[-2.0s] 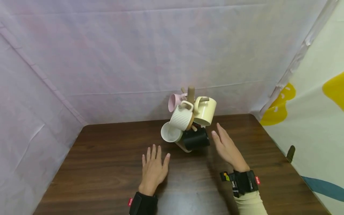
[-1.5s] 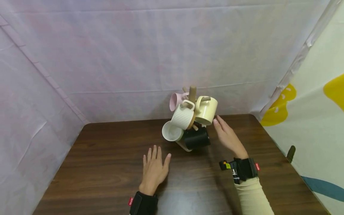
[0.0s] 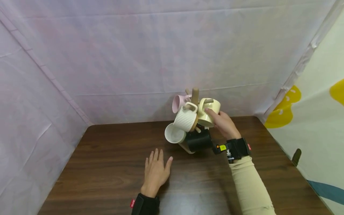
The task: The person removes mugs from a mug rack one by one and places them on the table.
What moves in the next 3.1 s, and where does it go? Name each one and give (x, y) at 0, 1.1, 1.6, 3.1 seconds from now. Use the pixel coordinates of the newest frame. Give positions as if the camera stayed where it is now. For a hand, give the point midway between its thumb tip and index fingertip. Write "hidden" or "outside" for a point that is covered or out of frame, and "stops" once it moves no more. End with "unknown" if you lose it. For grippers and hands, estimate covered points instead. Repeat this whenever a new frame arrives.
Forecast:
pale yellow mug: (209, 112) (210, 111) (213, 112) (218, 125)
right hand: (205, 111) (206, 108) (210, 109) (215, 120)

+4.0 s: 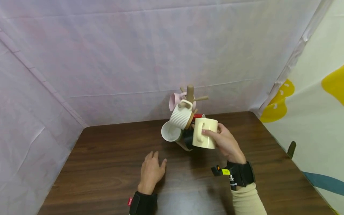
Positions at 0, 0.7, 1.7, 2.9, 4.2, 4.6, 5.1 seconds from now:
pale yellow mug: (205, 133) (200, 141) (201, 140) (203, 139) (200, 141) (198, 141) (197, 143)
left hand: (160, 155) (160, 155) (162, 154) (171, 148) (181, 145) (183, 144) (186, 144)
right hand: (204, 127) (199, 133) (199, 133) (202, 132) (199, 134) (198, 134) (197, 135)

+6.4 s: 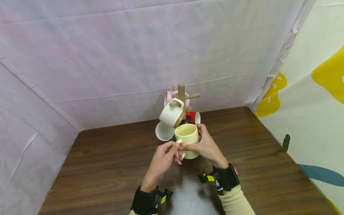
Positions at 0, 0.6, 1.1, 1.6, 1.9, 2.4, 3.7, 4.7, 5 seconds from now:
pale yellow mug: (187, 142) (185, 141) (183, 143) (181, 144) (179, 146) (175, 148) (158, 146) (137, 143) (124, 144)
left hand: (180, 146) (178, 148) (176, 150) (172, 152) (169, 152) (164, 154) (146, 153) (126, 151) (115, 152)
right hand: (186, 135) (184, 136) (182, 137) (181, 140) (180, 141) (179, 142) (179, 143) (185, 139) (186, 139)

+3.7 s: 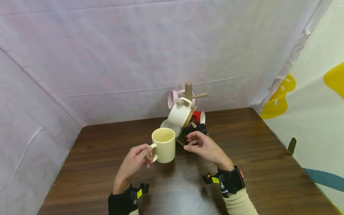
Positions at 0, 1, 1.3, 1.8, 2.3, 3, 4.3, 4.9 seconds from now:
pale yellow mug: (163, 145) (142, 141) (129, 142) (107, 146) (101, 149) (94, 154) (95, 157) (98, 158)
left hand: (151, 151) (131, 149) (120, 150) (100, 154) (96, 157) (90, 160) (90, 163) (93, 166)
right hand: (184, 142) (190, 139) (192, 139) (192, 142) stops

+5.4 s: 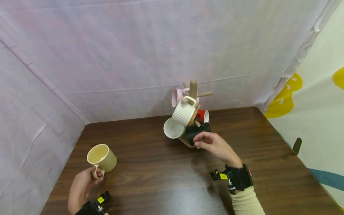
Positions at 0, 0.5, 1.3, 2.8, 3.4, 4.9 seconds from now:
left hand: (99, 168) (90, 167) (95, 153) (163, 129) (175, 120) (183, 112)
right hand: (193, 142) (194, 142) (195, 142) (198, 140) (201, 139) (201, 139)

